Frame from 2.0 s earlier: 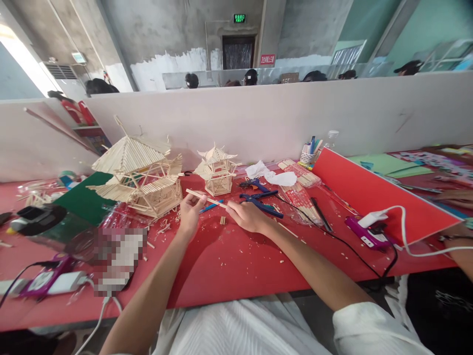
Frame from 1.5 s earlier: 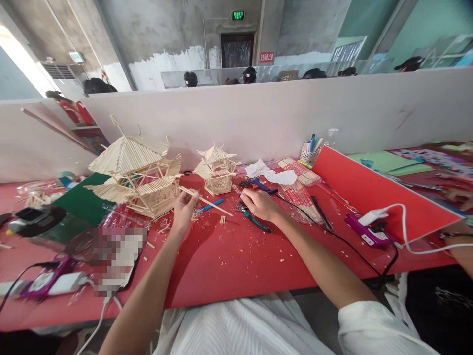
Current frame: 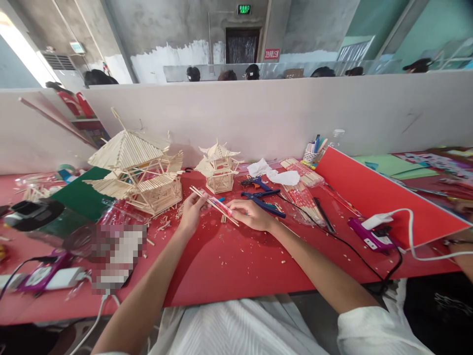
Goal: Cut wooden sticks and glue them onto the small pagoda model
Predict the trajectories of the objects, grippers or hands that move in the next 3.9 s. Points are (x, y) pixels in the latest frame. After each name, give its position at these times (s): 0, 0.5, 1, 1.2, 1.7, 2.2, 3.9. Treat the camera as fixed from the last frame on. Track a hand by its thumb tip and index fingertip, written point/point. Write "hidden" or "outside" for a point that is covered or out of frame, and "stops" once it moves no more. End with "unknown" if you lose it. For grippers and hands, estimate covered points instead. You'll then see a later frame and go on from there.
long wooden stick: (214, 202) (221, 198) (226, 194) (225, 194) (226, 193) (225, 195) (222, 201)
long wooden stick: (214, 206) (219, 199) (225, 195) (224, 195) (226, 194) (224, 196) (221, 202)
clear plastic chopstick wrapper: (217, 204) (218, 203) (218, 203) (212, 200) (209, 195) (193, 213) hidden
left hand: (209, 194)/(206, 196) (217, 199)/(219, 201) (222, 205)/(218, 204) (210, 196)/(201, 197) (218, 201)/(210, 201) (189, 212)/(182, 205) unknown

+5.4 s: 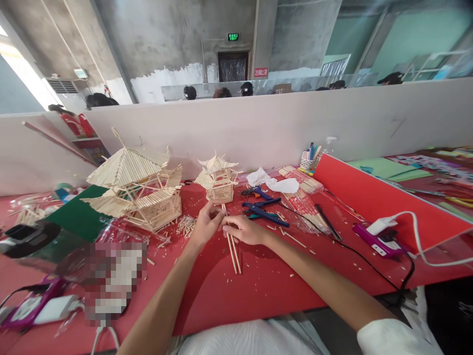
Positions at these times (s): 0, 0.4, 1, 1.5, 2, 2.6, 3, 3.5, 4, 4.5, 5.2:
long wooden stick: (232, 239) (228, 239) (237, 233) (245, 227) (248, 231) (245, 234) (245, 236) (244, 238) (245, 242) (242, 238) (245, 233)
long wooden stick: (230, 241) (226, 240) (236, 231) (244, 226) (248, 230) (245, 233) (244, 236) (243, 238) stops
left hand: (228, 211)/(225, 204) (224, 209)/(224, 205) (220, 210)/(223, 206) (214, 216)/(220, 213) (227, 233)/(232, 226) (222, 235)/(231, 229) (223, 234)/(233, 229) (225, 234)/(232, 229) (222, 231)/(229, 225) (222, 220)/(228, 213) (227, 212)/(224, 211)
right hand: (222, 230)/(222, 235) (219, 227)/(222, 232) (228, 221)/(223, 223) (236, 212)/(230, 213) (238, 215)/(231, 210) (232, 222)/(228, 211) (237, 216)/(232, 201) (236, 222)/(230, 204) (233, 226)/(229, 210) (230, 220)/(227, 211) (226, 219)/(225, 216)

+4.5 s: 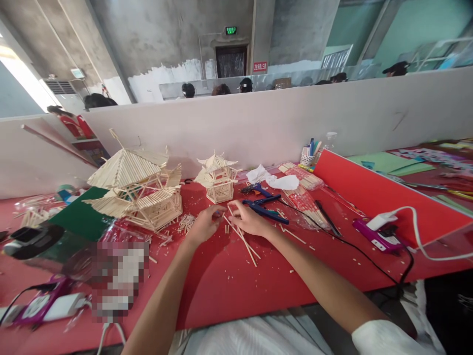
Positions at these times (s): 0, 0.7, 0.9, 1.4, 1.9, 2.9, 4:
long wooden stick: (242, 236) (244, 231) (232, 217) (231, 212) (237, 206) (248, 192) (240, 187)
left hand: (222, 219)/(228, 212) (226, 211)/(224, 210) (228, 213)/(223, 211) (230, 213)/(227, 210) (230, 218)/(228, 219) (232, 214)/(233, 211) (234, 216)/(233, 218)
right hand: (230, 218)/(227, 210) (226, 217)/(225, 214) (227, 215)/(225, 214) (228, 214)/(226, 215) (229, 217)/(227, 219) (231, 208)/(232, 205) (231, 213)/(230, 205)

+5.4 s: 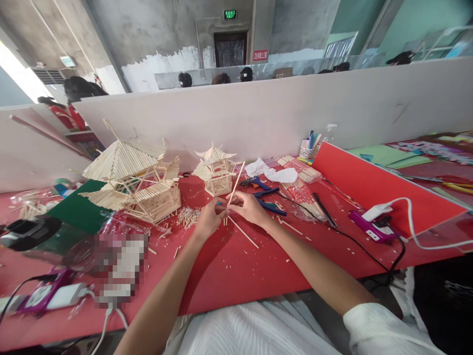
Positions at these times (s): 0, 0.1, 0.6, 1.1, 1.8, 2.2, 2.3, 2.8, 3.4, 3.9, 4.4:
long wooden stick: (236, 184) (236, 185) (237, 184) (237, 184) (235, 184) (235, 184) (235, 185) (235, 184) (231, 182) (258, 206) (250, 202)
dark blue cutter pliers: (265, 198) (265, 198) (265, 198) (265, 198) (265, 198) (265, 198) (265, 198) (256, 198) (265, 173) (266, 184) (262, 185)
left hand: (231, 211)/(228, 204) (230, 212)/(228, 205) (233, 210)/(228, 205) (233, 210)/(227, 207) (233, 211)/(229, 210) (233, 211)/(227, 211) (232, 211)/(227, 211) (231, 211)/(228, 211) (236, 213)/(232, 210) (249, 235)/(247, 233) (247, 233)/(243, 231)
right hand: (227, 207)/(226, 201) (227, 207)/(226, 201) (227, 206)/(226, 201) (227, 207)/(226, 201) (227, 208)/(227, 203) (235, 202)/(234, 192) (243, 205)/(245, 191) (251, 206)/(256, 195) (272, 166)/(258, 178) (278, 173)/(258, 182) unknown

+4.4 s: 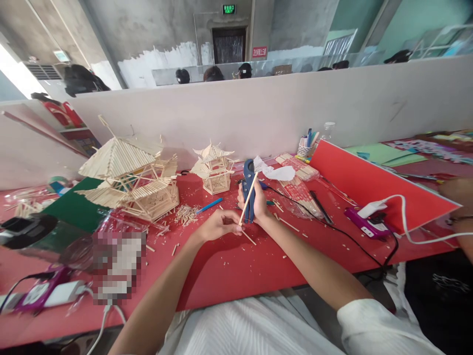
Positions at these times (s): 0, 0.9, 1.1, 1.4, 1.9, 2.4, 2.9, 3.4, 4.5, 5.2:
long wooden stick: (248, 199) (233, 182) (234, 184) (238, 186) (238, 186) (239, 189) (234, 185) (229, 182) stops
dark blue cutter pliers: (259, 182) (250, 185) (249, 186) (246, 187) (245, 190) (247, 188) (245, 189) (249, 185) (250, 185) (244, 190)
left hand: (244, 230)/(240, 228) (237, 214)/(232, 212) (238, 215)/(232, 213) (240, 219)/(236, 215) (241, 220)/(236, 216) (242, 222)/(238, 219) (240, 217)/(235, 214) (238, 215)/(231, 212) (239, 216)/(233, 213) (241, 219)/(235, 215)

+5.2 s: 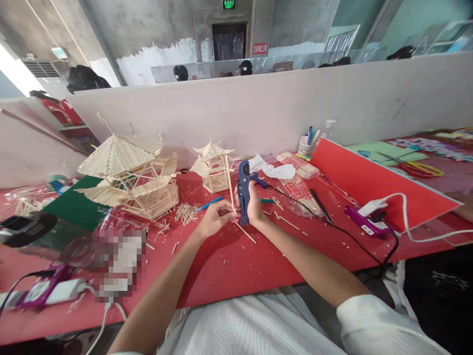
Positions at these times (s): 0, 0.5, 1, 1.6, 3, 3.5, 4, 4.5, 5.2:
long wooden stick: (230, 183) (228, 181) (223, 179) (226, 180) (228, 182) (221, 177) (215, 180) (223, 182) (227, 183)
dark blue cutter pliers: (244, 188) (256, 182) (244, 189) (252, 183) (253, 184) (255, 175) (243, 194) (244, 200) (239, 204)
left hand: (241, 217)/(235, 213) (239, 213)/(233, 211) (237, 212)/(233, 210) (238, 212)/(231, 211) (240, 216)/(233, 212) (234, 207)/(227, 205) (227, 203)/(222, 202) (230, 206)/(220, 200) (232, 210)/(220, 200)
right hand: (251, 179)/(236, 190) (266, 172)/(248, 183) (252, 180)/(236, 190) (260, 174)/(243, 184) (262, 174)/(244, 185) (264, 168)/(243, 173) (242, 199)/(238, 192) (243, 204)/(245, 204) (237, 208)/(245, 211)

